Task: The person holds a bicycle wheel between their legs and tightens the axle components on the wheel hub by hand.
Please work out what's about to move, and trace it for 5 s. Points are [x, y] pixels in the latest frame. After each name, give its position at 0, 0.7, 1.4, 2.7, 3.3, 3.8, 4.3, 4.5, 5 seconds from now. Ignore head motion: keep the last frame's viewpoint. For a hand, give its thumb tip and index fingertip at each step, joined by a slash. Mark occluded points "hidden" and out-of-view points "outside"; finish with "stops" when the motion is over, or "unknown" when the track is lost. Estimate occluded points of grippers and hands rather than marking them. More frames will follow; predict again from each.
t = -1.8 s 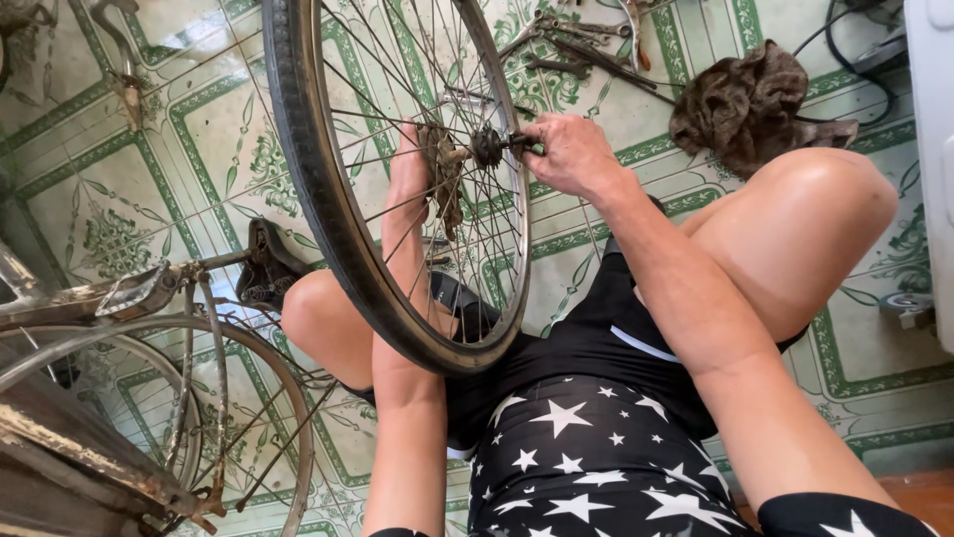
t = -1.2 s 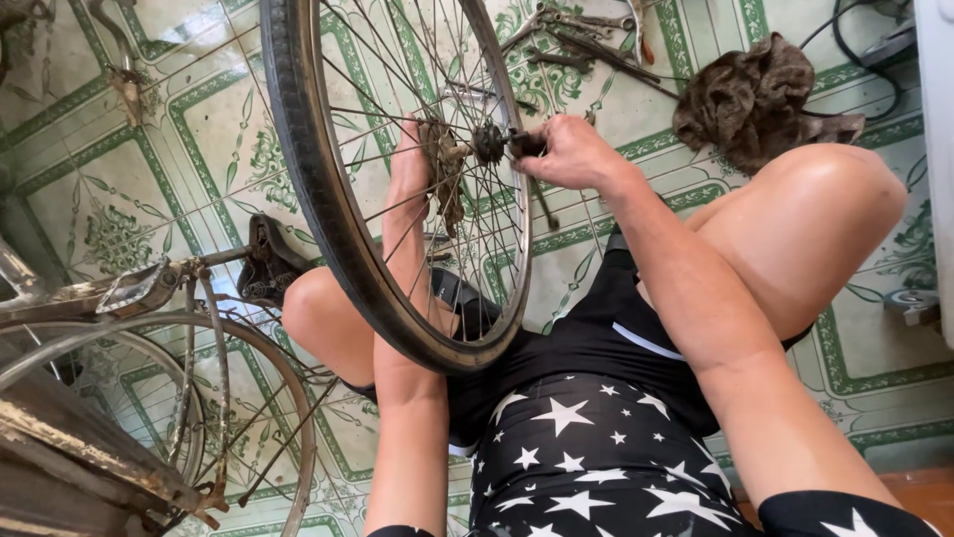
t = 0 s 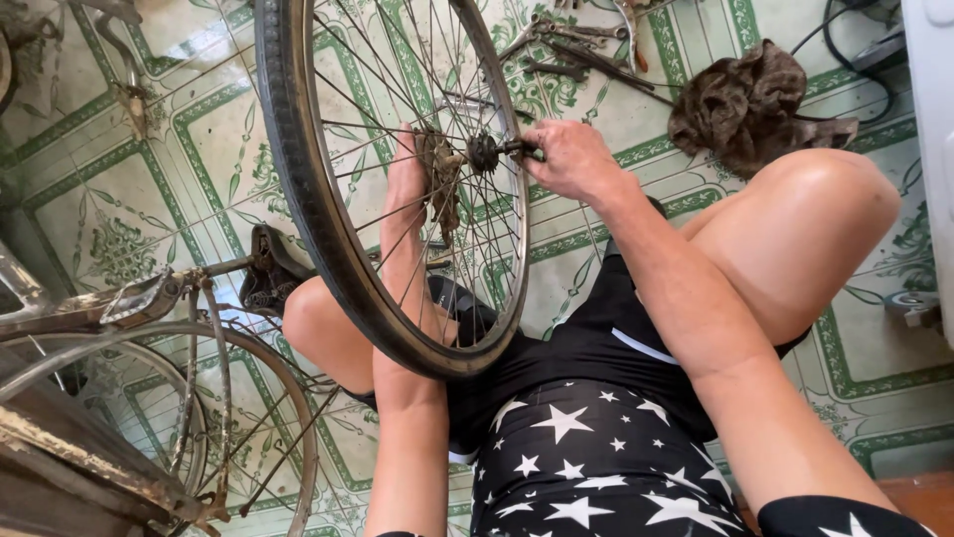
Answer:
bicycle wheel: [420, 152] [420, 155] [434, 151] [470, 148] [459, 143] [433, 139] [436, 142] [441, 147] [447, 152]
small dark hand tool: [526, 148] [519, 155] [534, 155] [549, 139] [552, 141] [544, 158] [540, 144] stops
left hand: [400, 126]/[442, 144] [400, 125]/[442, 138] [411, 136]/[442, 135] [428, 111]/[432, 118] [422, 106]/[445, 113] [407, 112]/[447, 126] [413, 119]/[455, 131] stops
right hand: [523, 160]/[517, 148] [518, 173]/[518, 161] [526, 171]/[531, 157] [534, 158]/[536, 153] [537, 164]/[538, 159] [538, 178]/[537, 167] [540, 156]/[532, 138] [538, 152]/[530, 138] [535, 165]/[533, 155]

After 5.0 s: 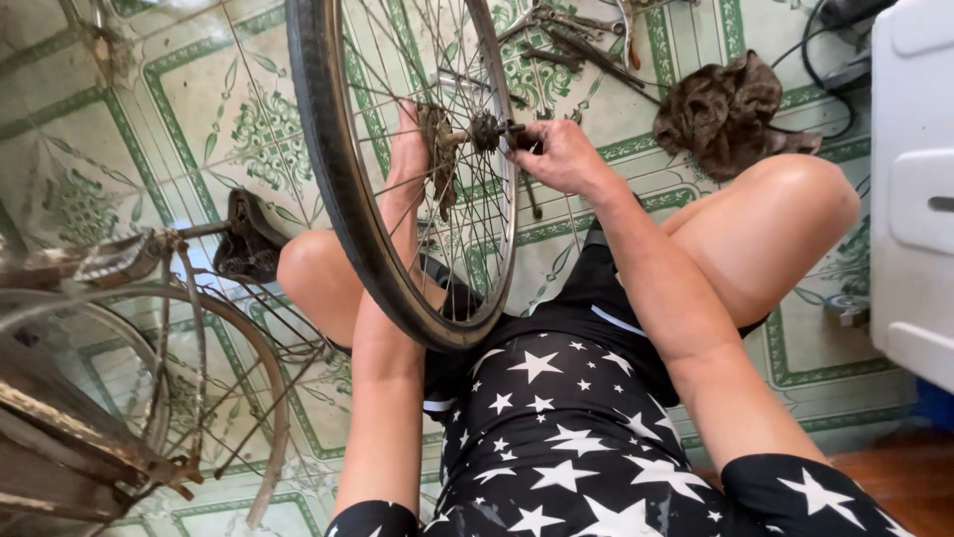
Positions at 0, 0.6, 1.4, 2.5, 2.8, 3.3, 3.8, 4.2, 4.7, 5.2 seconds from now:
right hand: [514, 156]/[512, 146] [525, 160]/[527, 149] [516, 146]/[510, 122] [515, 169]/[516, 160] [526, 151]/[518, 137] [518, 150]/[512, 130] [518, 153]/[511, 140] [513, 155]/[514, 143] [509, 163]/[511, 166] [535, 158]/[534, 146]

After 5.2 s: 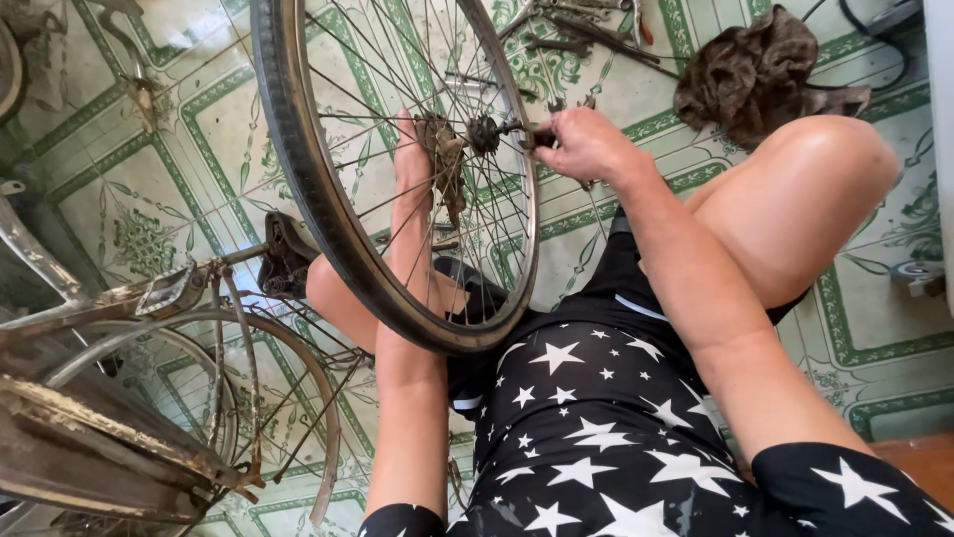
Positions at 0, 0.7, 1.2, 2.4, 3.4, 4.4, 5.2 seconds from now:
bicycle wheel: [425, 139] [424, 138] [434, 139] [439, 140] [444, 138] stops
small dark hand tool: [540, 139] [522, 130] [526, 135] [529, 128] [528, 133] [533, 123] [531, 123]
left hand: [399, 114]/[442, 123] [400, 112]/[443, 120] [409, 113]/[446, 121] [409, 109]/[444, 120] stops
right hand: [541, 151]/[539, 139] [516, 144]/[514, 133] [513, 155]/[516, 158] [527, 144]/[521, 131] [513, 153]/[516, 156] [532, 135]/[524, 126] [523, 143]/[523, 137]

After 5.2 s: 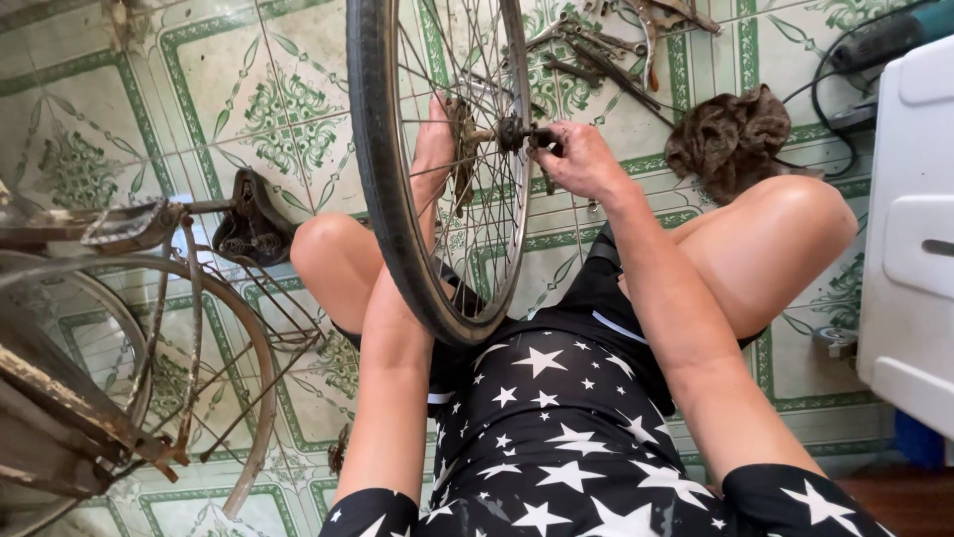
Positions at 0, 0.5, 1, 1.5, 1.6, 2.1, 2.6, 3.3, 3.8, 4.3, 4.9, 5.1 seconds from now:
bicycle wheel: [458, 134] [439, 127] [435, 126] [436, 129] [438, 128] [436, 127] [438, 127] [439, 130] [439, 132] [438, 132] [448, 136] [452, 138]
small dark hand tool: [546, 139] [539, 153] [532, 146] [530, 148] [531, 148] [536, 153] [545, 158] [536, 147] [535, 152] [537, 160] [548, 147] [545, 143]

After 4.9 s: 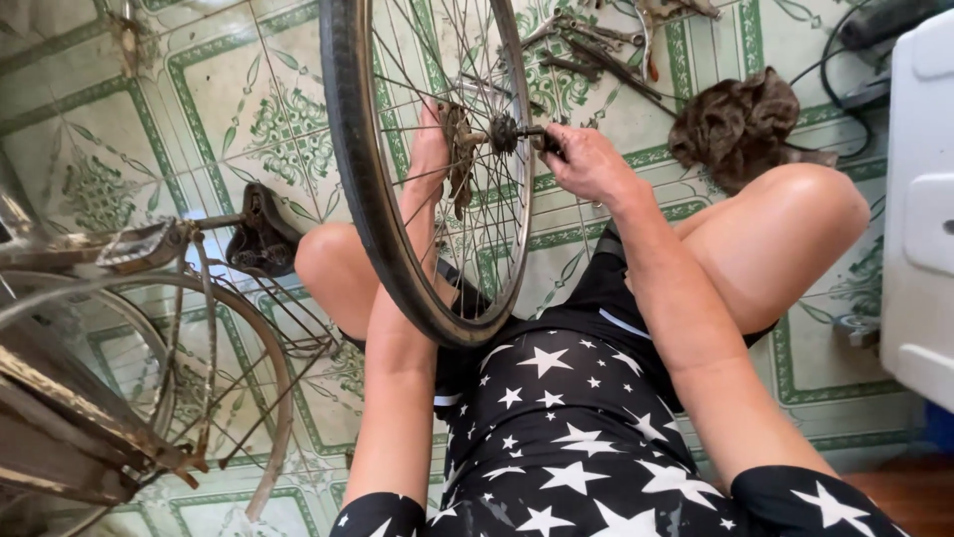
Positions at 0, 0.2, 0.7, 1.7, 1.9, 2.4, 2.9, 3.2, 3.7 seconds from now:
left hand: [427, 98]/[457, 117] [427, 101]/[458, 123] [434, 101]/[458, 109] [427, 104]/[442, 95] [426, 104]/[446, 101] [426, 102]/[438, 97] [422, 102]/[434, 97] [422, 100]/[451, 108] [422, 105]/[458, 121]
right hand: [545, 154]/[546, 143] [542, 149]/[538, 135] [538, 145]/[530, 128] [548, 155]/[543, 138] [545, 147]/[536, 130] [539, 143]/[530, 123] [532, 159]/[535, 156] [533, 176]/[532, 164] [541, 149]/[531, 131]

